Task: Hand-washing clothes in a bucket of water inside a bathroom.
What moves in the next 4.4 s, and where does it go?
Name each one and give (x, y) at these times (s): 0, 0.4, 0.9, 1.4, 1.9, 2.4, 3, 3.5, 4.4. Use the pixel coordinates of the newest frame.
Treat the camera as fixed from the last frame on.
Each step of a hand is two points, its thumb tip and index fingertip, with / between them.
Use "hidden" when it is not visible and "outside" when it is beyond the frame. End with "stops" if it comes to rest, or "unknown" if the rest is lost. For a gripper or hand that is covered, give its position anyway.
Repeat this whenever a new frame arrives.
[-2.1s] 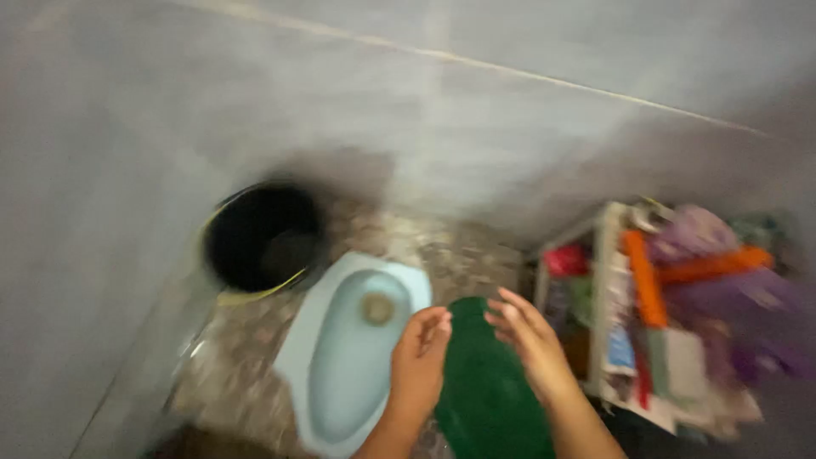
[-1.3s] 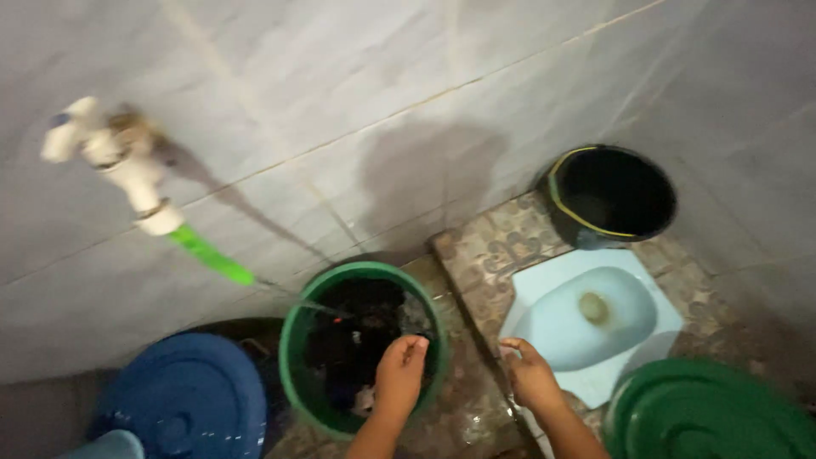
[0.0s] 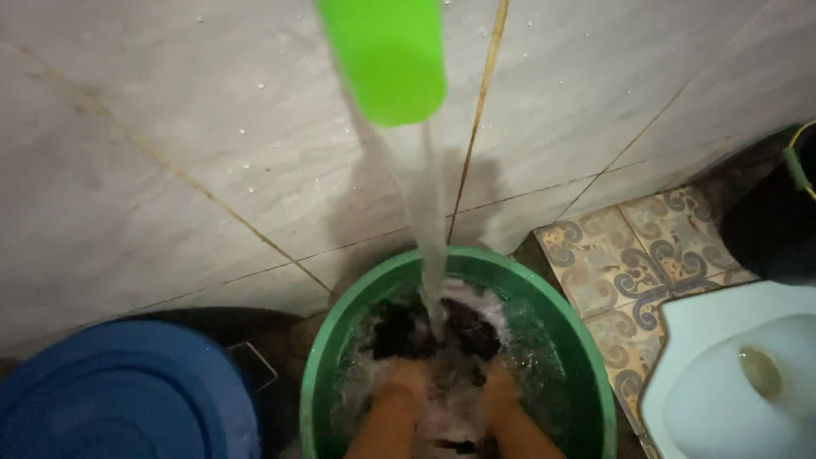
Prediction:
navy garment with yellow lettering: hidden hidden hidden hidden (400, 324) hidden hidden hidden (482, 284)
pale pink garment: hidden hidden hidden hidden hidden (370, 309) (361, 338) stops
bunch of black clothes: (436, 334) (436, 365) (434, 335) (458, 350) (471, 334) (448, 312) (451, 356) (445, 301) (454, 345)
left hand: (432, 365)/(428, 355) (396, 375)/(376, 353) (425, 387)/(394, 388) (433, 304)/(423, 292) (445, 420)/(430, 359) (447, 351)/(431, 313) (451, 408)/(431, 315) (447, 344)/(427, 302) (452, 348)/(430, 312)
right hand: (470, 381)/(486, 371) (427, 430)/(448, 414) (445, 420)/(451, 377) (452, 331)/(465, 329) (483, 421)/(447, 364) (450, 348)/(465, 308) (495, 376)/(461, 327) (466, 349)/(464, 314) (469, 350)/(465, 291)

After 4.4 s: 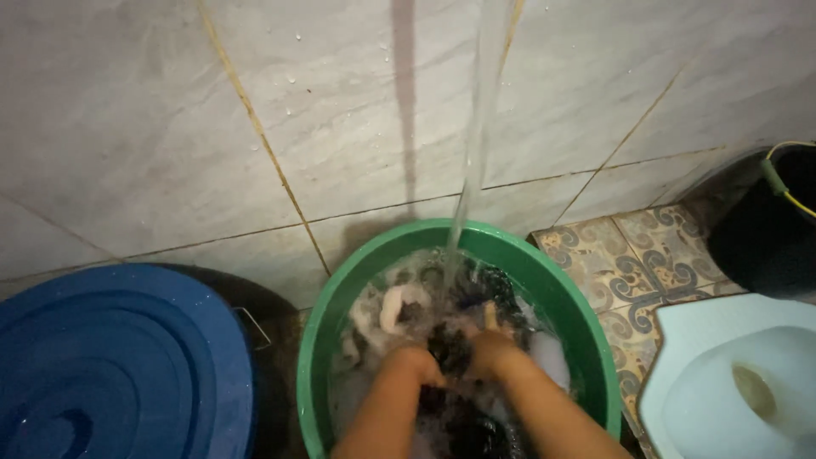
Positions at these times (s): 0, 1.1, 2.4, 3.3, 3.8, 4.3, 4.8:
navy garment with yellow lettering: (482, 310) hidden hidden hidden (388, 313) (388, 313) (430, 340)
pale pink garment: (402, 309) (422, 309) (408, 347) (405, 357) (379, 368) (360, 345) (362, 312)
bunch of black clothes: (453, 376) (431, 389) (435, 396) (455, 382) (469, 390) (462, 373) (445, 367)
left hand: (447, 380)/(424, 340) (406, 314)/(406, 303) (391, 306)/(379, 298) (399, 329)/(389, 314) (410, 434)/(410, 341) (405, 371)/(394, 320) (391, 316)/(383, 302)
right hand: (468, 382)/(463, 317) (408, 447)/(427, 435) (442, 342)/(456, 312) (482, 292)/(470, 283) (460, 379)/(431, 312) (430, 357)/(435, 332) (446, 297)/(465, 286)

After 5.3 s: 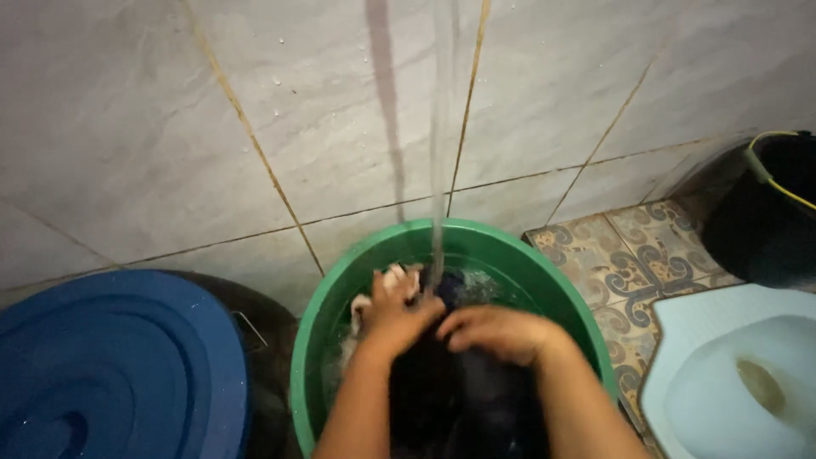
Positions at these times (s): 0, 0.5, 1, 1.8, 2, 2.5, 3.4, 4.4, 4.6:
navy garment with yellow lettering: (478, 363) (487, 337) (460, 345) (473, 294) (461, 344) (422, 342) (411, 327) outside outside
pale pink garment: (386, 291) (377, 327) (386, 313) (423, 253) (403, 325) (352, 357) outside stops
bunch of black clothes: (427, 395) (438, 421) (437, 367) (430, 356) (432, 391) outside stops
left hand: (422, 295)/(408, 264) (411, 317)/(398, 303) (422, 295)/(394, 255) (400, 250)/(414, 253) (425, 292)/(428, 316) (407, 424)/(399, 331) (409, 353)/(395, 326) (447, 297)/(437, 274) (375, 340)/(376, 326)
right hand: (455, 344)/(444, 337) (416, 390)/(423, 356) (440, 294)/(471, 259) (496, 270)/(483, 267) (448, 315)/(455, 326) (472, 443)/(455, 368) (447, 364)/(474, 335) (598, 260)/(582, 215) (582, 310)/(568, 293)

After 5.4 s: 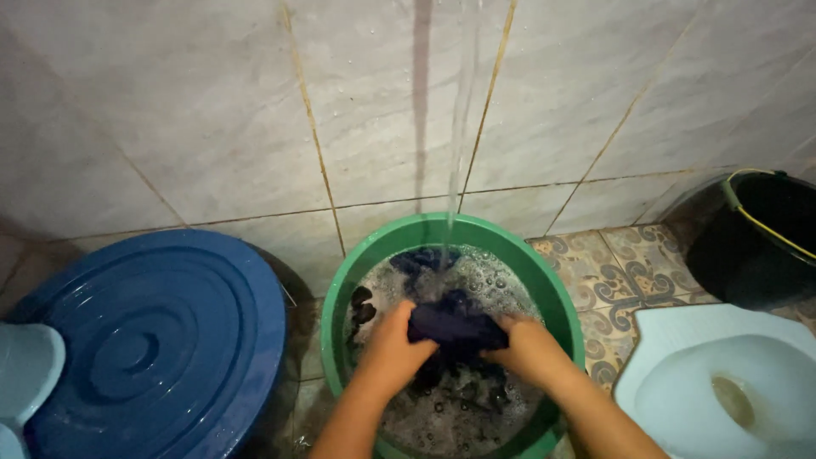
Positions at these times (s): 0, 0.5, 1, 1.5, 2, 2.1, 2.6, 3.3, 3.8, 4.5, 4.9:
navy garment with yellow lettering: (453, 325) (450, 308) (456, 292) (433, 324) (521, 206) (526, 199) (455, 333) (439, 293) (447, 284) (454, 299) (458, 313)
left hand: (429, 338)/(417, 315) (392, 303)/(361, 301) (395, 284)/(387, 264) (412, 309)/(407, 294) (445, 328)/(423, 262) (441, 307)/(442, 273) (431, 300)/(435, 298) (391, 266)/(390, 240) (435, 249)/(452, 221) (372, 276)/(388, 278) (406, 297)/(421, 306)
right hand: (483, 362)/(488, 312) (521, 287)/(520, 248) (515, 259)/(520, 268) (456, 331)/(450, 313) (564, 172)/(534, 161) (585, 140)/(547, 138) (453, 328)/(453, 305) (463, 350)/(466, 287) (455, 316)/(462, 256) (520, 270)/(495, 287) (493, 298)/(481, 302)

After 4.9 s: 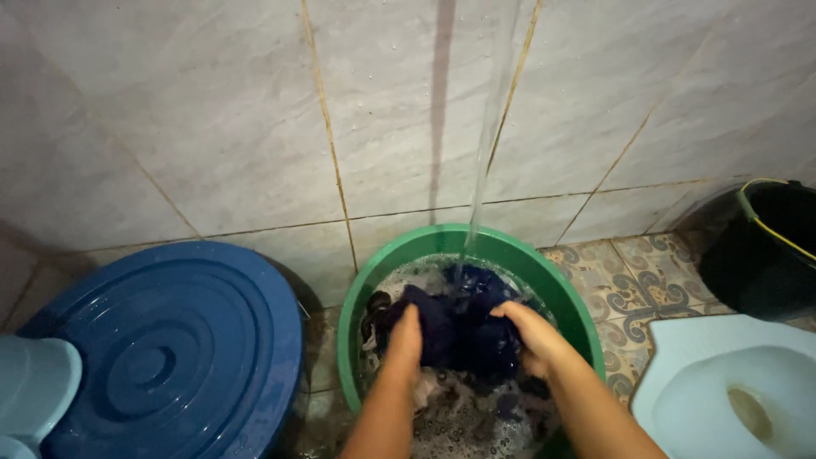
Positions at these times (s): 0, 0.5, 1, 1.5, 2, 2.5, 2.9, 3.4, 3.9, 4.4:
navy garment with yellow lettering: (462, 325) (475, 314) (469, 313) (475, 312) (474, 320) (468, 325) (466, 325) (453, 326) (472, 314) (460, 331)
left hand: (409, 308)/(424, 317) (405, 332)/(430, 331) (415, 309)/(439, 313) (411, 313)/(436, 319) (408, 318)/(440, 315) (421, 322)/(452, 314) (417, 318)/(442, 312) (394, 284)/(372, 259) (431, 355)/(435, 337) (422, 303)/(410, 303)
right hand: (497, 311)/(484, 315) (420, 327)/(438, 343) (440, 287)/(446, 314) (421, 309)/(433, 328) (419, 338)/(430, 351) (419, 369)/(425, 366) (452, 297)/(460, 316) (462, 328)/(472, 318) (439, 385)/(446, 365) (489, 332)/(484, 317)

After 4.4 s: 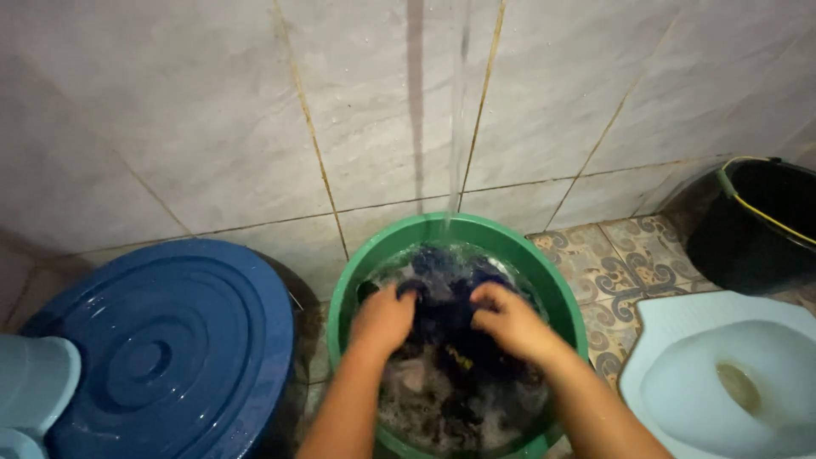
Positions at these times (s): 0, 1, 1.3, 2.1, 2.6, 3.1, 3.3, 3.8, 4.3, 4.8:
navy garment with yellow lettering: (449, 319) (445, 310) (456, 313) (448, 304) (450, 312) (447, 333) (452, 312) (425, 290) (451, 275) (446, 298)
left hand: (410, 291)/(399, 292) (371, 304)/(365, 299) (386, 294)/(389, 282) (427, 365)/(413, 350) (398, 325)/(392, 320) (393, 277)/(390, 274) (391, 237)/(395, 230) (367, 225)/(352, 219) (427, 281)/(414, 274) (406, 284)/(402, 289)
right hand: (478, 320)/(473, 304) (478, 339)/(494, 328) (492, 354)/(491, 283) (452, 366)/(459, 342) (494, 344)/(503, 285) (479, 314)/(482, 308) (495, 294)/(488, 283) (484, 295)/(500, 264) (449, 331)/(447, 284) (469, 333)/(466, 309)

